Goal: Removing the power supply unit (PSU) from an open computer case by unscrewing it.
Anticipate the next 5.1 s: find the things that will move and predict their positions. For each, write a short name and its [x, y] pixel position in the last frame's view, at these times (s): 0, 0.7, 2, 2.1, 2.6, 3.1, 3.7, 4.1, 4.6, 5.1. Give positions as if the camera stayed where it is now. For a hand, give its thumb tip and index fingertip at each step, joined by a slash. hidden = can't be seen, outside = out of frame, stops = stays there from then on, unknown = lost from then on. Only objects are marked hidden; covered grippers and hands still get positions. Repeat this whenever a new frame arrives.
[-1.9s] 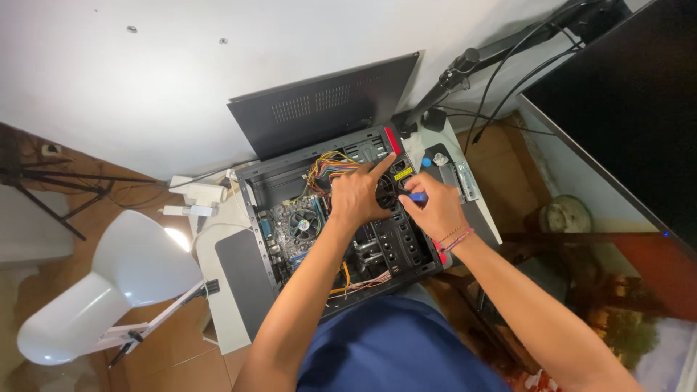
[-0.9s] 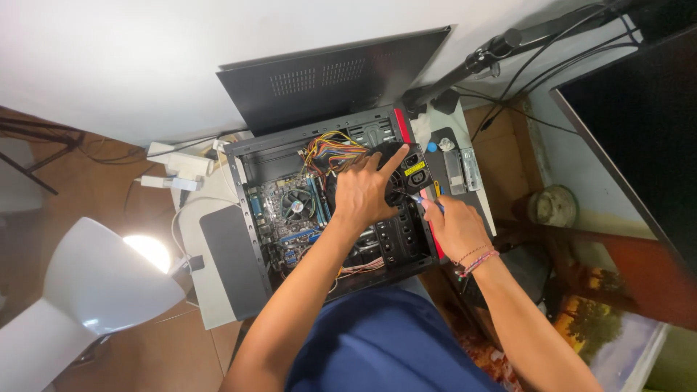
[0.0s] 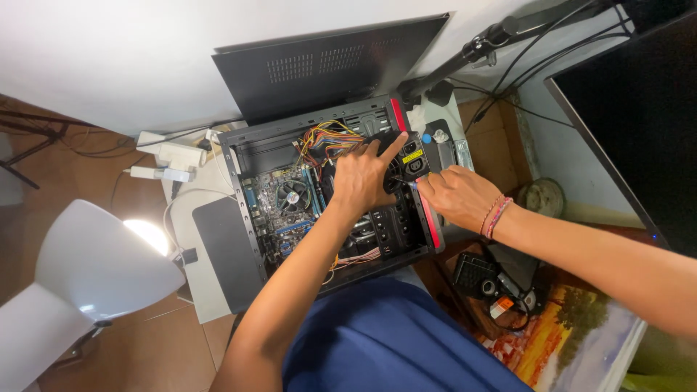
black power supply unit: [396, 170] [399, 171] [405, 150] [401, 149] [379, 155] [378, 153] [381, 152] stops
blue-handled screwdriver: [414, 184] [416, 188] [423, 184] [421, 184] hidden hidden hidden hidden [384, 181] [381, 186]
left hand: [389, 196]/[404, 132] [390, 194]/[410, 132] [421, 183]/[428, 172] [420, 183]/[426, 171] [397, 189]/[398, 180] [383, 195]/[384, 194] [384, 195]/[382, 199] [389, 180]/[378, 197] [386, 180]/[376, 197] [388, 188]/[372, 193]
right hand: [437, 194]/[432, 187] [419, 196]/[422, 185] [417, 189]/[414, 166] [419, 183]/[422, 138] [396, 173]/[384, 128] [392, 177]/[385, 129] [390, 178]/[391, 126] stops

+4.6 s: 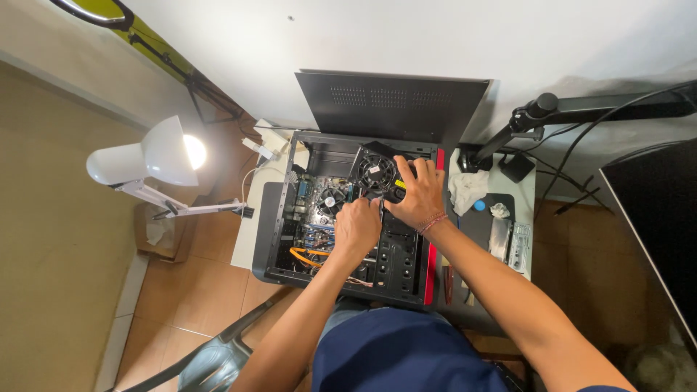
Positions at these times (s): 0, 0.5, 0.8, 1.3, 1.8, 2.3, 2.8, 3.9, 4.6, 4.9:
left hand: [376, 199]/[368, 213] [375, 206]/[363, 206] [371, 207]/[364, 206] [371, 206]/[371, 203] [366, 202]/[369, 201] [370, 206]/[369, 205] [380, 199]/[367, 205] [372, 203]/[362, 196] [365, 208]/[367, 206] [376, 205]/[366, 210]

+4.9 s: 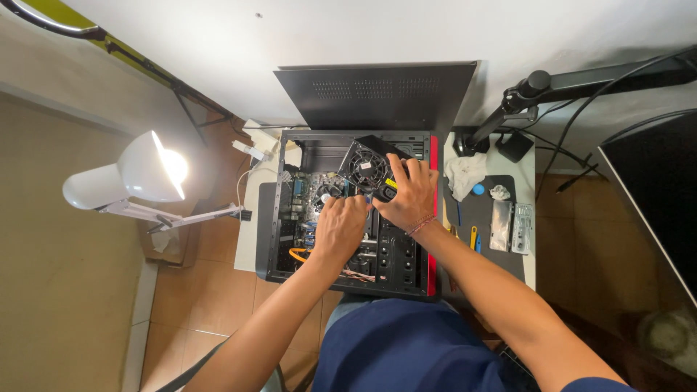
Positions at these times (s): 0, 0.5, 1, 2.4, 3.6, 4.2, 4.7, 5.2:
left hand: [367, 206]/[358, 212] [364, 196]/[356, 212] [362, 205]/[354, 199] [360, 198]/[355, 209] [352, 207]/[355, 207] [367, 198]/[355, 209] [362, 196]/[353, 204] [364, 203]/[354, 203]

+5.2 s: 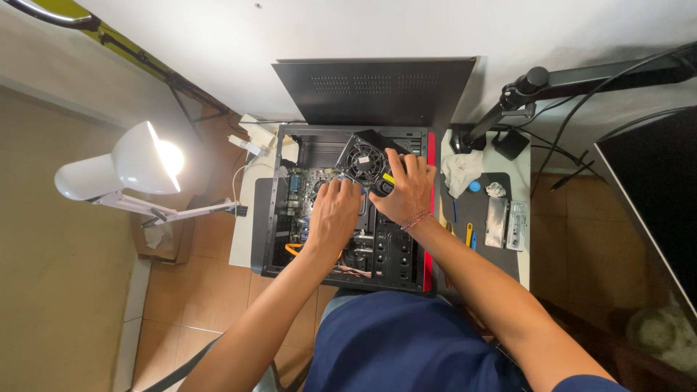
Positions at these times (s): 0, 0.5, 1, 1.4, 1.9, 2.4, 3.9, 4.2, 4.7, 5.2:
left hand: [361, 197]/[351, 197] [362, 190]/[347, 203] [361, 198]/[349, 191] [368, 189]/[351, 194] [360, 182]/[344, 204] [356, 199]/[346, 188] [363, 199]/[351, 194] [367, 192]/[352, 195] [365, 184]/[352, 195] [364, 185]/[351, 201]

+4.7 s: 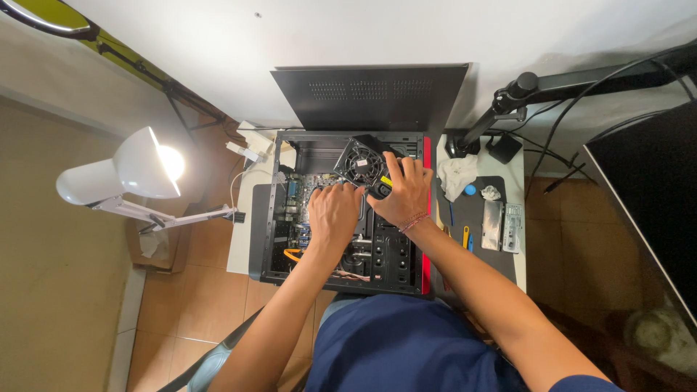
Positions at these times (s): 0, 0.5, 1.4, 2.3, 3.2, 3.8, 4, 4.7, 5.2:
blue-handled screwdriver: [362, 191] [361, 192] [360, 195] [359, 196] hidden hidden hidden [320, 189] [312, 183]
left hand: [362, 186]/[349, 198] [360, 187]/[348, 204] [364, 195]/[351, 203] [361, 200]/[351, 194] [357, 203]/[368, 187] [370, 190]/[364, 189] [366, 188]/[362, 185] [330, 177]/[327, 182] [326, 179]/[325, 183]

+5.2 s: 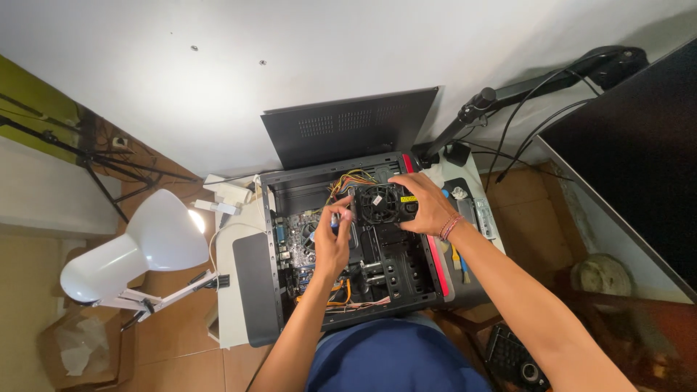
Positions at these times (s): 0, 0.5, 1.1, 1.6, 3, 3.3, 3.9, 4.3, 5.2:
black power supply unit: [387, 203] [395, 200] [401, 193] [415, 203] [419, 198] [416, 204] [411, 204] [413, 203] [404, 206]
blue-handled screwdriver: [334, 221] [391, 206] [394, 203] [398, 207] [409, 216] [403, 215] [395, 208] [397, 208] [361, 213]
left hand: [348, 213]/[347, 217] [395, 192]/[389, 185] [404, 189]/[395, 190] [414, 196]/[401, 190] [422, 224]/[423, 180] [419, 222]/[414, 189] [401, 210]/[397, 192] [401, 217]/[395, 193] [386, 238]/[368, 185]
right hand: [400, 222]/[391, 181] [400, 224]/[392, 174] [406, 194]/[409, 179] [429, 189]/[431, 185] [432, 234]/[449, 177] [420, 225]/[432, 179] [415, 225]/[428, 181] stops

